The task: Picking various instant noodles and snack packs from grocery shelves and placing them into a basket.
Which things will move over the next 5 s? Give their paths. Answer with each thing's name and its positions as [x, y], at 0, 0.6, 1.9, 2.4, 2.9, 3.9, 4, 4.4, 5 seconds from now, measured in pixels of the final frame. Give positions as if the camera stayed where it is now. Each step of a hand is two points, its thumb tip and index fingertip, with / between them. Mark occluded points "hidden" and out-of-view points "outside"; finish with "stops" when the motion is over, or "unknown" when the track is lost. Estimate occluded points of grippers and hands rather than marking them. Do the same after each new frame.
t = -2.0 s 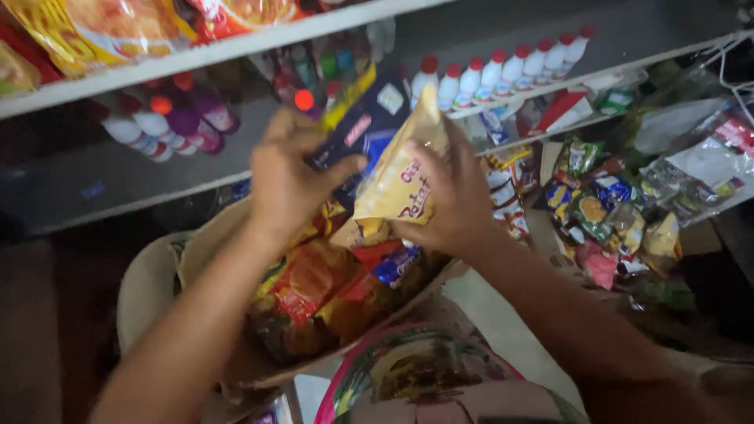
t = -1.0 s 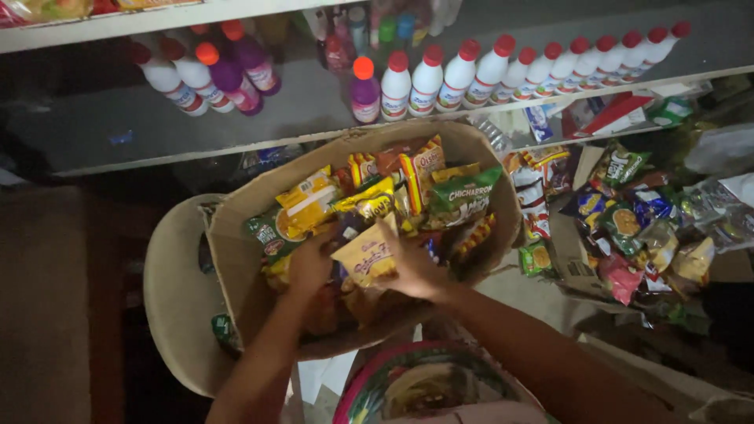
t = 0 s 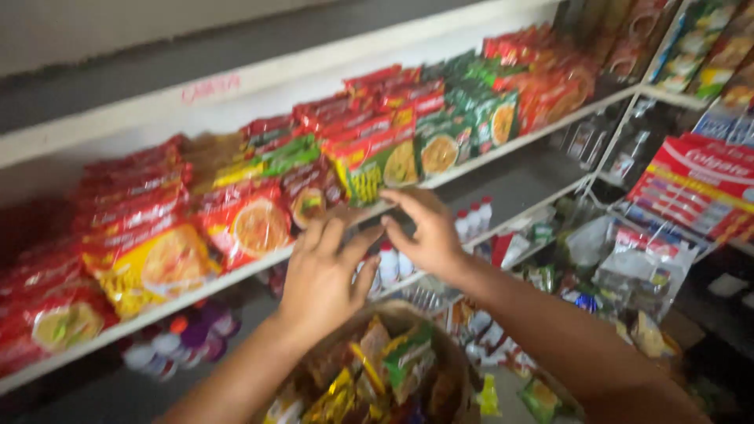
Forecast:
navy and yellow Piattos chip bag: hidden outside outside outside [341, 168] outside outside hidden hidden
left hand: [374, 263]/[379, 226] outside outside outside unknown
right hand: [387, 221]/[383, 192] outside [488, 4]/outside outside [378, 187]/[370, 172] [355, 404]/[345, 367] [351, 374]/[342, 339] [395, 215]/[389, 185] outside

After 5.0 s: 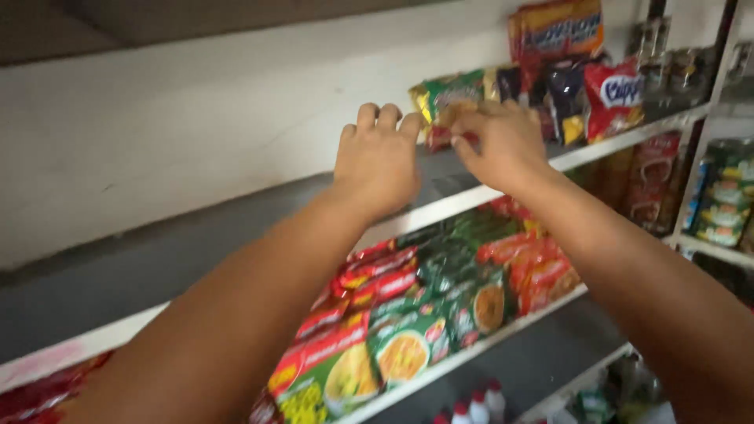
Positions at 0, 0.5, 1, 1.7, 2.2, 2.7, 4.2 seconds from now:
green Oishi Potato Fries bag: [454, 100] [447, 97] [449, 104] [448, 108] [405, 89] [217, 269] outside
left hand: [408, 167]/[416, 121] [439, 125]/[428, 90] [444, 104]/[427, 61] [444, 110]/[417, 83] [384, 98]/[352, 55] unknown
right hand: [457, 142]/[457, 129] [453, 147]/[454, 122] [459, 155]/[454, 136] [454, 137]/[469, 86] [433, 141]/[464, 50] [247, 327]/[240, 232] outside

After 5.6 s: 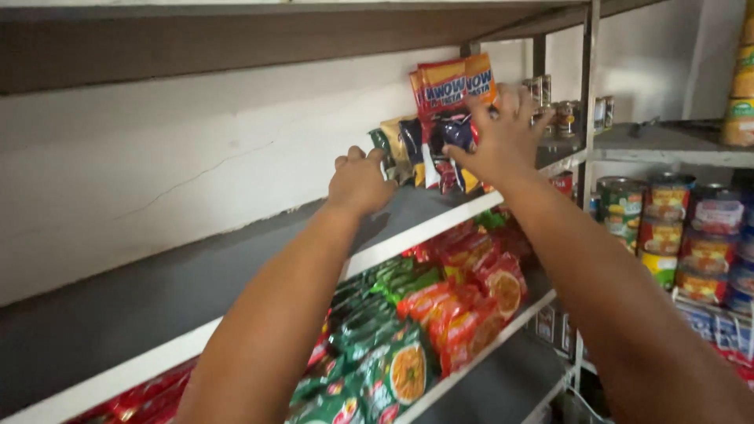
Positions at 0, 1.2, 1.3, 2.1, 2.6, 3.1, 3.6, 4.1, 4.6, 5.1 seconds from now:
black and maroon Piattos chip bag: [445, 159] [432, 165] [431, 162] [343, 203] outside outside outside hidden hidden hidden
navy and yellow Piattos chip bag: [462, 147] [457, 162] [456, 159] [410, 190] outside outside outside outside outside outside
red Chippy snack bag: hidden [504, 156] [506, 153] [514, 149] outside outside outside outside hidden hidden
left hand: [393, 186]/[380, 154] [432, 165]/[428, 136] [425, 154]/[426, 140] [320, 170]/[330, 152] outside outside outside outside outside outside
right hand: [448, 151]/[470, 96] [437, 152]/[444, 139] [439, 149]/[445, 139] [425, 211]/[412, 198] outside outside outside outside outside outside

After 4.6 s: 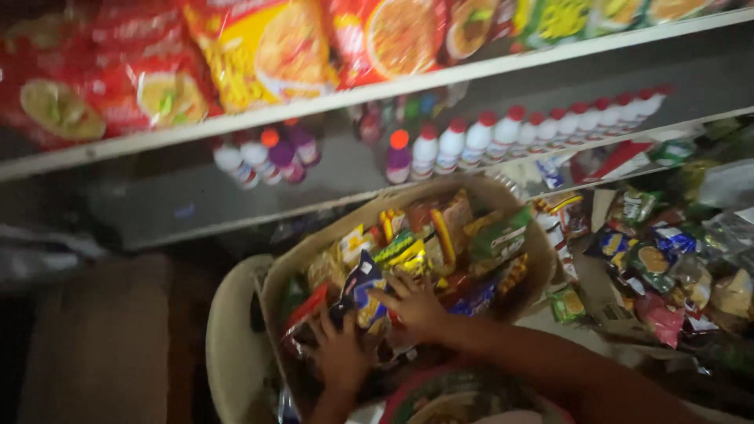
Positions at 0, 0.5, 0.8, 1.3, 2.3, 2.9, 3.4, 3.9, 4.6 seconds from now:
beige Oishi Potato Fries bag: outside outside outside outside outside outside outside hidden [379, 345]
navy and yellow Piattos chip bag: hidden hidden hidden outside outside outside outside outside [429, 315]
left hand: [379, 329]/[355, 304] [464, 233]/[476, 178] outside outside outside outside outside unknown
right hand: [395, 333]/[371, 291] [472, 172]/[488, 115] outside outside outside outside unknown

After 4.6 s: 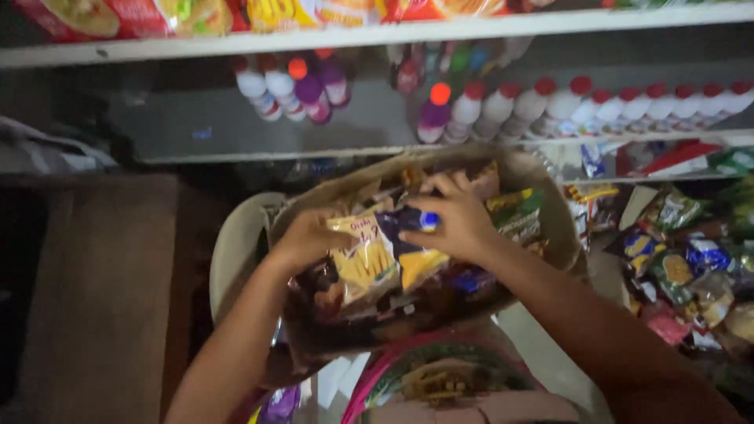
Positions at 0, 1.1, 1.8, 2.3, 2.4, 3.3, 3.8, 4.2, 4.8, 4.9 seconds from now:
beige Oishi Potato Fries bag: [363, 257] [319, 221] [325, 240] stops
dark green snack bag: hidden [335, 180] [338, 202] stops
navy and yellow Piattos chip bag: [415, 241] [396, 206] [406, 218] [406, 218] [406, 218] [406, 218] [406, 218] hidden hidden hidden
yellow Xtra Big noodle pack: [316, 12] [316, 12] [316, 12] [316, 12] [316, 12] outside [403, 197] [433, 203] [430, 217] [418, 209]
left hand: [354, 244]/[353, 231] [340, 249]/[316, 220] [387, 270]/[354, 236] [382, 203]/[360, 170] [370, 177]/[347, 141] [298, 52]/[236, 7] [392, 212]/[380, 199] [434, 251]/[412, 213] [428, 255]/[411, 226] [427, 234]/[413, 214]
right hand: [404, 237]/[411, 199] [352, 255]/[343, 214] [382, 258]/[371, 216] [390, 185]/[384, 152] [393, 156]/[389, 119] [347, 67]/outside [435, 214]/[438, 190] [437, 246]/[434, 205] [427, 231]/[425, 202] [424, 212]/[422, 183]

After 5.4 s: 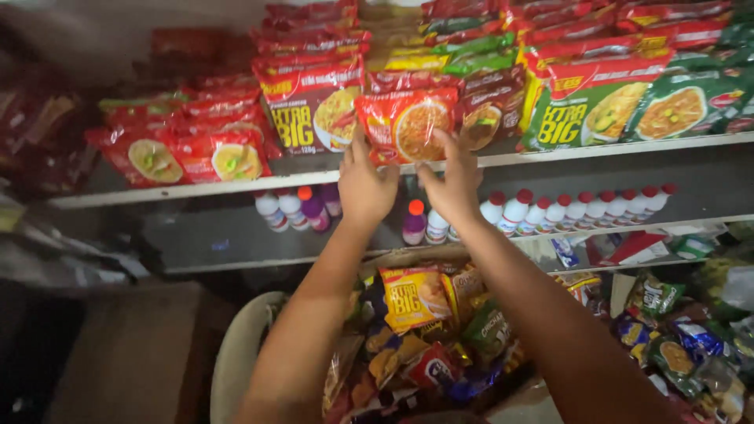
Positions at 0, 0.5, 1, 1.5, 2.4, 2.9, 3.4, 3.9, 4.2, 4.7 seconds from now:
red Pancit Canton noodle pack: [408, 125] [406, 154] [440, 267] [440, 275] [426, 282] stops
maroon Xtra Big noodle pack: [313, 108] [313, 108] [313, 108] [313, 108] [313, 108] [320, 136] [326, 154] [389, 281] [449, 279] [452, 270]
left hand: [396, 165]/[364, 125] [396, 185]/[358, 154] [427, 296]/[417, 267] [416, 324]/[423, 285] [314, 166]/[282, 137] [317, 167]/[276, 133] [321, 179]/[266, 148] [356, 290]/[351, 262] [423, 299]/[425, 271] [435, 304]/[436, 274]
right hand: [420, 167]/[438, 131] [425, 197]/[438, 163] [460, 291]/[458, 268] [438, 322]/[442, 283] [350, 171]/[360, 131] [334, 177]/[352, 121] [362, 182]/[364, 153] [419, 264]/[411, 237] [467, 281]/[472, 254] [451, 295]/[452, 268]

